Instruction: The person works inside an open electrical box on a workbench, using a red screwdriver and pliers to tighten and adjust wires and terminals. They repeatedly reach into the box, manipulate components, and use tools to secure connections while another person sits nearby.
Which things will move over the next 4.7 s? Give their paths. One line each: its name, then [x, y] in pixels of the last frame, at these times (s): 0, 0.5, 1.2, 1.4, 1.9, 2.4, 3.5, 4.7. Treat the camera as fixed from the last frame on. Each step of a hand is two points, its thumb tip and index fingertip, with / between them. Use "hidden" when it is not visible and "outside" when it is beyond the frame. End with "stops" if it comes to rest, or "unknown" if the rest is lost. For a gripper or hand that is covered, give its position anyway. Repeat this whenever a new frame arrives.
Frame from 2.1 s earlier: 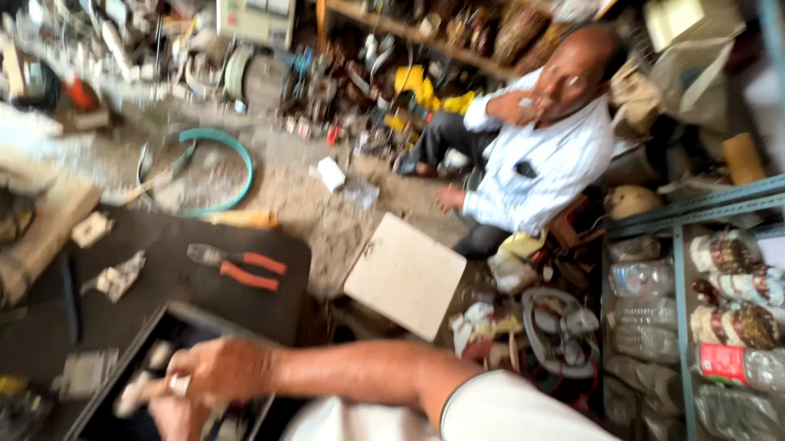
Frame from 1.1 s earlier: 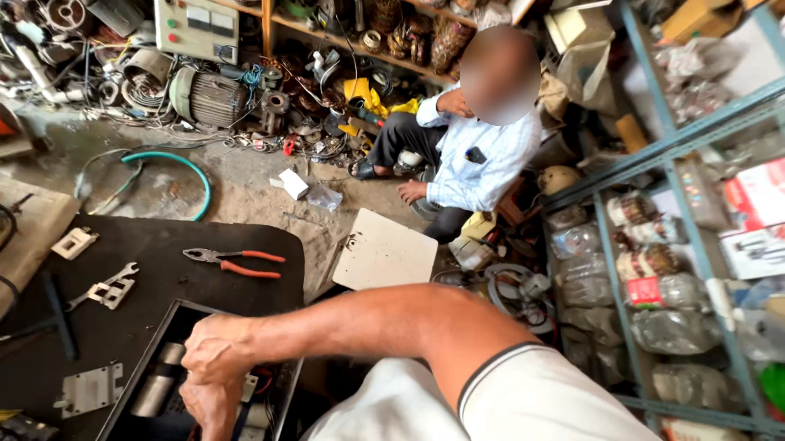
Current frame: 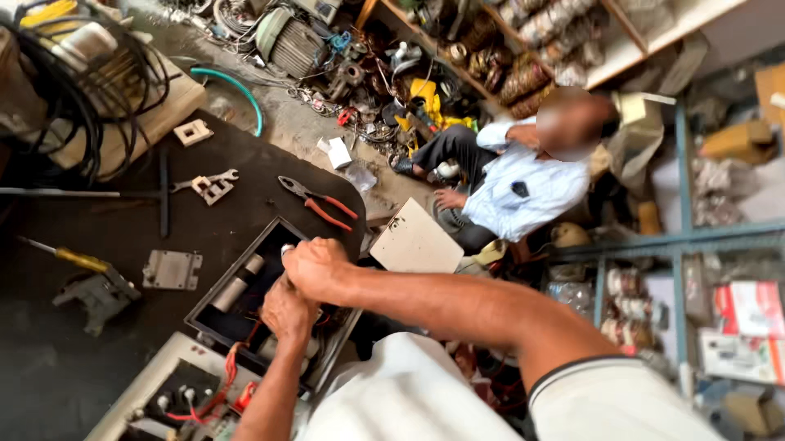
red screwdriver: hidden hidden hidden hidden hidden hidden [301, 222] [275, 232]
metal electrical box with hinged door: [272, 309] [267, 319] [253, 290] [254, 304] [281, 317] [274, 319] [303, 304] [287, 324]
left hand: [313, 274]/[299, 273] [307, 294]/[289, 273] [306, 269]/[294, 266] [276, 281]/[255, 266] [320, 299]/[288, 280] [316, 295]/[292, 278] [318, 318]/[297, 275] [326, 324]/[298, 300]
right hand: [296, 281]/[298, 273] [305, 306]/[334, 300] [264, 280]/[285, 281] [292, 288]/[311, 280] [315, 271]/[316, 274] [319, 263]/[326, 272] [305, 223]/[308, 209] [340, 293]/[316, 276]

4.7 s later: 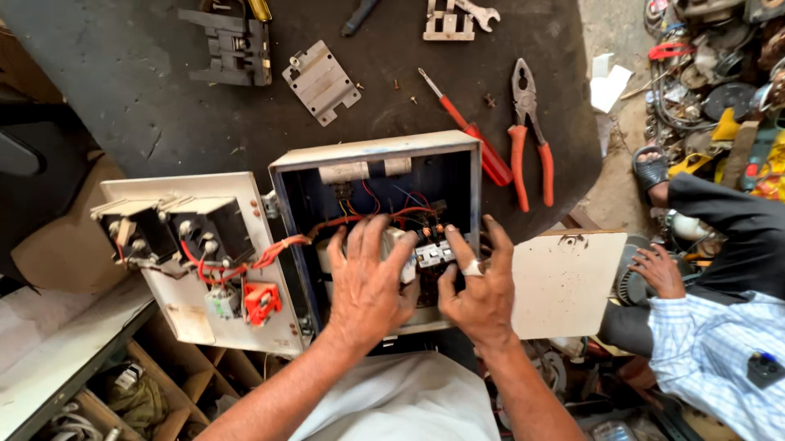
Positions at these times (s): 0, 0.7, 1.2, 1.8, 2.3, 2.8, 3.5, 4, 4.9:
metal electrical box with hinged door: [380, 239] [388, 238] [390, 243] [390, 246] [384, 244] [379, 238] [364, 233] [363, 231] [370, 230]
left hand: [412, 279]/[412, 233] [416, 288]/[419, 256] [421, 286]/[428, 255] [420, 294]/[422, 262] [420, 288]/[418, 256] [408, 257]/[394, 221] [387, 220]/[391, 208] [386, 226]/[416, 216] [397, 223]/[418, 205]
right hand: [456, 266]/[455, 228] [449, 285]/[459, 253] [456, 286]/[461, 253] [456, 287]/[446, 260] [459, 277]/[448, 254] [453, 282]/[443, 253] [444, 274]/[439, 246] [444, 268]/[435, 241] [445, 267]/[439, 239]

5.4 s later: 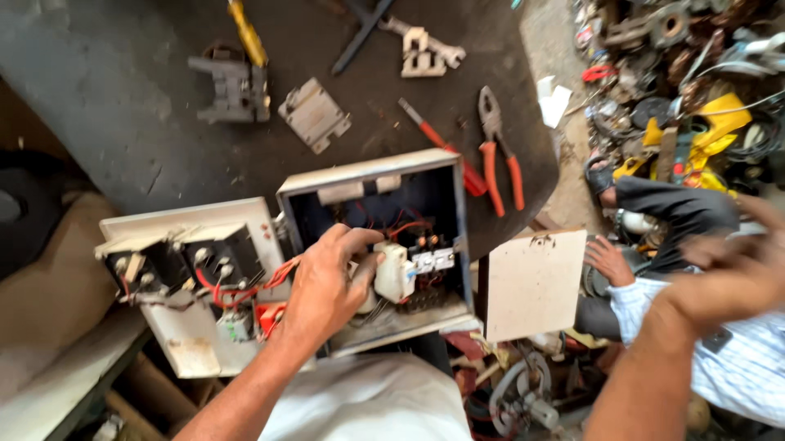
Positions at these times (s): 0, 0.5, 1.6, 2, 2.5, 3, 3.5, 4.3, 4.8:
metal electrical box with hinged door: [374, 251] [373, 247] [364, 250] [360, 247] [373, 245] [391, 251] [381, 257] [365, 246] [363, 233]
left hand: [375, 258]/[375, 242] [381, 260]/[382, 244] [381, 220]/[373, 221] [379, 209]/[375, 205] [374, 203]/[371, 200] [393, 213]/[390, 206] [379, 217]/[376, 214] [415, 305]/[393, 251] [379, 273]/[357, 225]
right hand: [775, 216]/[774, 195] [672, 261]/[602, 225] [579, 282]/[547, 256] [432, 278]/[447, 244] [440, 270]/[443, 238] [451, 278]/[449, 246] [449, 286]/[450, 255] [461, 272]/[476, 236] [458, 262]/[465, 234]

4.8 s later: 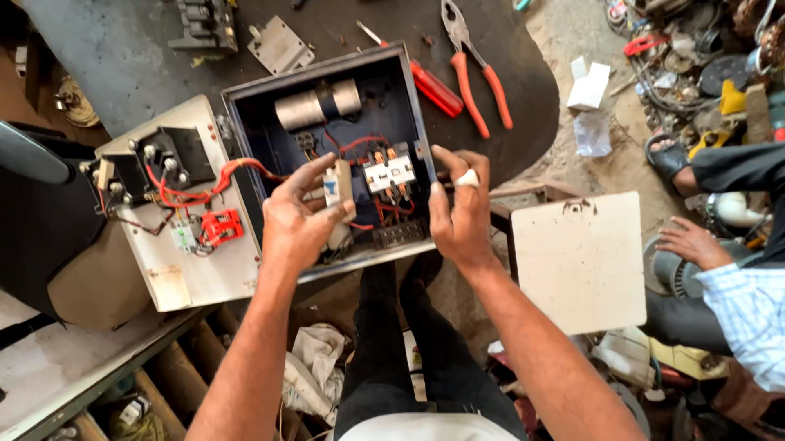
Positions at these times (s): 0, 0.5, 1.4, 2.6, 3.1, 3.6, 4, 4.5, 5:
left hand: [352, 204]/[329, 155] [352, 193]/[338, 163] [348, 192]/[329, 177] [355, 178]/[337, 165] [362, 174]/[334, 161] [389, 224]/[377, 207] [409, 216]/[389, 208] [396, 228]/[385, 214] [397, 220]/[409, 203]
right hand: [440, 188]/[439, 149] [427, 197]/[405, 158] [426, 204]/[403, 159] [422, 210]/[408, 170] [431, 195]/[441, 153] [470, 204]/[475, 179] [421, 211]/[432, 198] [417, 219]/[427, 218] [413, 224]/[423, 214]

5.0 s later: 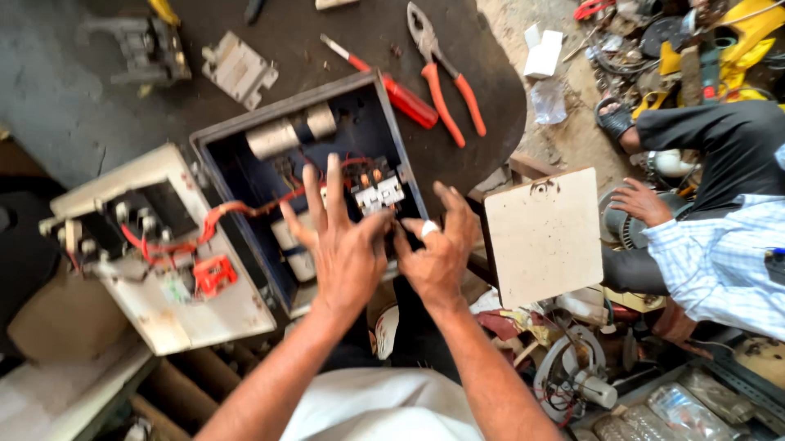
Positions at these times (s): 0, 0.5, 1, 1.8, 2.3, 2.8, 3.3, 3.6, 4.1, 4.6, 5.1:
red screwdriver: [389, 86] [389, 86] [389, 86] [397, 91] [584, 201] [575, 241] [553, 245] [552, 238] [528, 269] [445, 265] [425, 247]
left hand: [382, 233]/[393, 217] [383, 223]/[384, 209] [386, 241]/[372, 226] [386, 247]/[360, 241] [420, 243]/[392, 228] [420, 261]/[393, 220] [406, 257]/[405, 225] [399, 265]/[357, 236] [378, 229]/[372, 232] [361, 241]/[355, 246] [355, 249]/[351, 254]
right hand: [397, 233]/[406, 223] [394, 224]/[404, 222] [392, 219]/[404, 211] [412, 103]/[427, 79] [585, 186]/[621, 171] [573, 242]/[616, 224] [568, 235]/[599, 217] [577, 226]/[614, 210] [546, 265]/[584, 247] [465, 263]/[491, 239] [437, 249]/[462, 229]

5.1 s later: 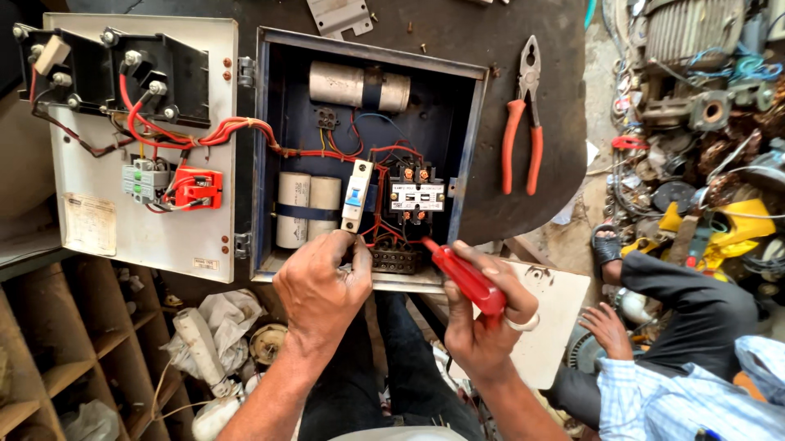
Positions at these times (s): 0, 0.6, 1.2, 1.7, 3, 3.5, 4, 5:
red screwdriver: [460, 272] [479, 271] [470, 245] [472, 274] [455, 287] [463, 289] [465, 286] [486, 281]
left hand: [358, 243]/[351, 245] [360, 248]/[354, 247] [363, 252]/[358, 247] [361, 261]/[353, 256] [383, 262]/[377, 247] [417, 251]/[395, 239] [411, 248]/[393, 225] [404, 229]/[394, 226]
right hand: [447, 283]/[488, 274] [477, 284]/[521, 274] [476, 250]/[514, 238] [477, 286]/[512, 277] [441, 296]/[470, 285] [452, 302]/[489, 290] [450, 298]/[486, 287] [470, 287]/[516, 275]

